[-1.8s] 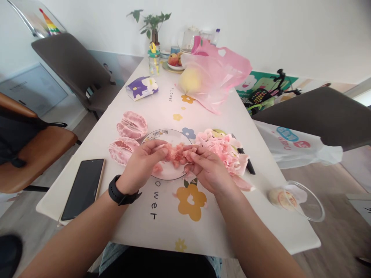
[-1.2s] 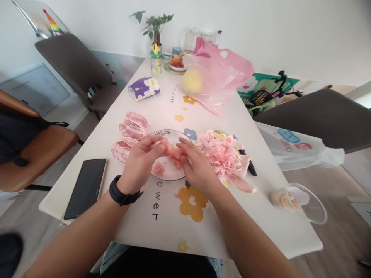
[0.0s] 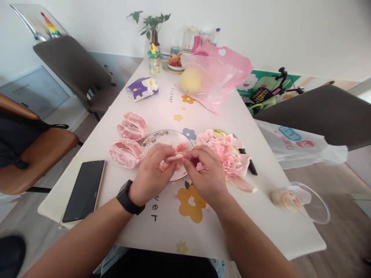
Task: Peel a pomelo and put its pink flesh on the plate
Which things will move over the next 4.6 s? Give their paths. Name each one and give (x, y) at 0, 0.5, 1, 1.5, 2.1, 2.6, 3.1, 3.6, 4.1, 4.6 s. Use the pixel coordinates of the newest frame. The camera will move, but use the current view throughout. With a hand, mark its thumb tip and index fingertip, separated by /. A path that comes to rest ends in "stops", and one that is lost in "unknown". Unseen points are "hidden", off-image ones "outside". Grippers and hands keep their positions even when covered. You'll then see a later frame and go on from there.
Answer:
pink pomelo segment: (174, 158) (176, 160) (174, 157) (179, 164) (176, 161) (167, 149) (153, 141) (160, 144) (170, 151) (167, 146)
left hand: (176, 160)/(178, 157) (176, 161)/(182, 161) (173, 158)/(177, 158) (185, 173)/(179, 160) (185, 169)/(174, 156) (168, 149)/(160, 145) (144, 132)/(154, 136) (153, 136)/(165, 139) (168, 144)/(171, 149) (166, 142)/(170, 144)
right hand: (184, 158)/(184, 161) (181, 160)/(183, 164) (180, 163)/(182, 167) (187, 161)/(191, 162) (188, 156)/(193, 157) (178, 167)/(184, 168) (191, 160)/(193, 157) (208, 162)/(204, 164) (187, 152)/(182, 151) (179, 143)/(174, 144)

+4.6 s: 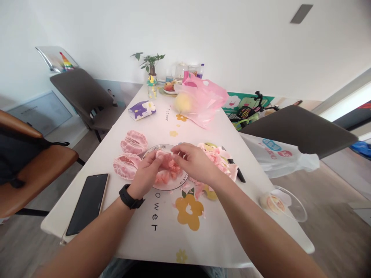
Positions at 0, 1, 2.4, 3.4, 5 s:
pink pomelo segment: (165, 158) (162, 160) (165, 162) (163, 163) (171, 164)
right hand: (175, 155)/(170, 155) (171, 160)/(172, 166) (170, 161)/(173, 161) (169, 159)/(169, 166) (174, 156)/(175, 163)

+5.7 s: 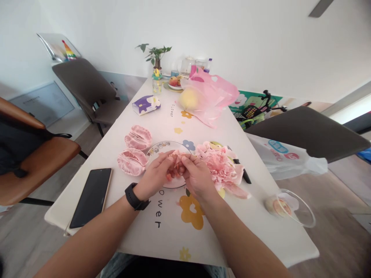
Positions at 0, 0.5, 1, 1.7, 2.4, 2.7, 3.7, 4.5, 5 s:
pink pomelo segment: (177, 160) (175, 159) (176, 159) (174, 161) (175, 161) (175, 163) (181, 164) (183, 173) (183, 175)
left hand: (174, 156)/(178, 152) (168, 152)/(172, 163) (173, 153)/(174, 158) (170, 150)/(168, 159) (172, 151)/(169, 160) (168, 151)/(172, 159) (181, 169)/(185, 161) (183, 173)/(186, 170) (183, 175)/(185, 172)
right hand: (181, 156)/(182, 164) (187, 156)/(186, 160) (173, 162)/(178, 170) (174, 164)/(179, 174) (172, 166)/(175, 169) (177, 163)/(176, 163) (188, 165)/(184, 164) (191, 173)/(186, 177) (195, 173)/(194, 178)

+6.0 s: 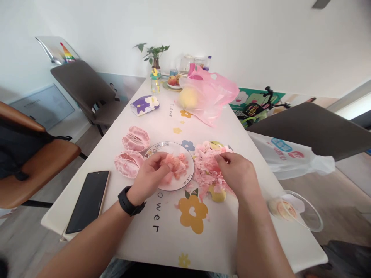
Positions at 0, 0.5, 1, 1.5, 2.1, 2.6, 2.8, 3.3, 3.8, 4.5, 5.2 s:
pink pomelo segment: (172, 163) (172, 160) (176, 159) (182, 164) (176, 161) (177, 164) (183, 166) (181, 164) (191, 162) (181, 163) (179, 162)
left hand: (172, 163)/(173, 161) (172, 161)/(173, 160) (175, 160)/(173, 164) (179, 163)/(174, 173) (172, 160)/(170, 164) (177, 164)/(176, 165) (182, 168)/(181, 168) (175, 161)/(174, 168) (165, 151)/(170, 158) (180, 165)/(176, 163) (178, 164)/(176, 163)
right hand: (218, 157)/(219, 165) (224, 154)/(219, 156) (173, 172)/(180, 178) (183, 175)/(194, 188) (222, 157)/(215, 154) (209, 155)/(207, 150) (183, 170)/(182, 158) (187, 165)/(185, 171) (195, 159)/(194, 165) (179, 165)/(176, 160) (178, 169)/(175, 163)

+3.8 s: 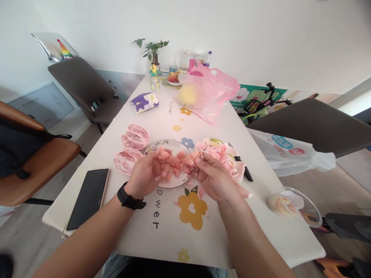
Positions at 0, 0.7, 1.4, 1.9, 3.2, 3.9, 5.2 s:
pink pomelo segment: (190, 160) (180, 161) (178, 159) (183, 158) (194, 156) (209, 152) (185, 167)
left hand: (164, 149)/(169, 156) (179, 163)/(175, 161) (177, 161)/(175, 161) (169, 160)/(171, 157) (165, 156)/(165, 152) (194, 181)/(202, 178) (181, 171)/(187, 166)
right hand: (194, 157)/(193, 163) (178, 163)/(175, 157) (178, 167)/(174, 161) (183, 160)/(185, 154) (196, 156)/(195, 155) (211, 151)/(209, 149) (192, 166)/(190, 167)

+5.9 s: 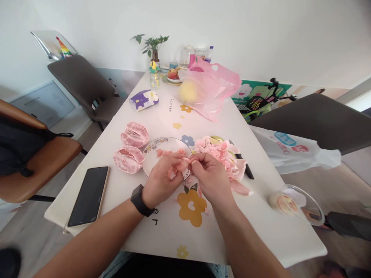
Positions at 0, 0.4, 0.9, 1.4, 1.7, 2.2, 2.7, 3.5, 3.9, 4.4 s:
pink pomelo segment: (183, 164) (183, 163) (181, 161) (180, 161) (179, 163) (174, 164) (160, 154) (177, 158) (176, 157) (167, 156)
left hand: (178, 170)/(182, 163) (182, 167)/(184, 159) (182, 162)/(185, 160) (177, 158)/(181, 161) (180, 162)/(183, 162) (167, 148)/(165, 161) (159, 144)/(161, 156) (178, 160)/(177, 161) (171, 151)/(172, 155) (165, 148)/(171, 148)
right hand: (192, 163)/(191, 163) (193, 162)/(193, 164) (186, 159)/(188, 165) (187, 161)/(192, 166) (183, 163)/(191, 169) (180, 166)/(191, 174) (206, 160)/(204, 160) (178, 161)/(178, 167) (184, 156)/(180, 159) (178, 164)/(176, 156)

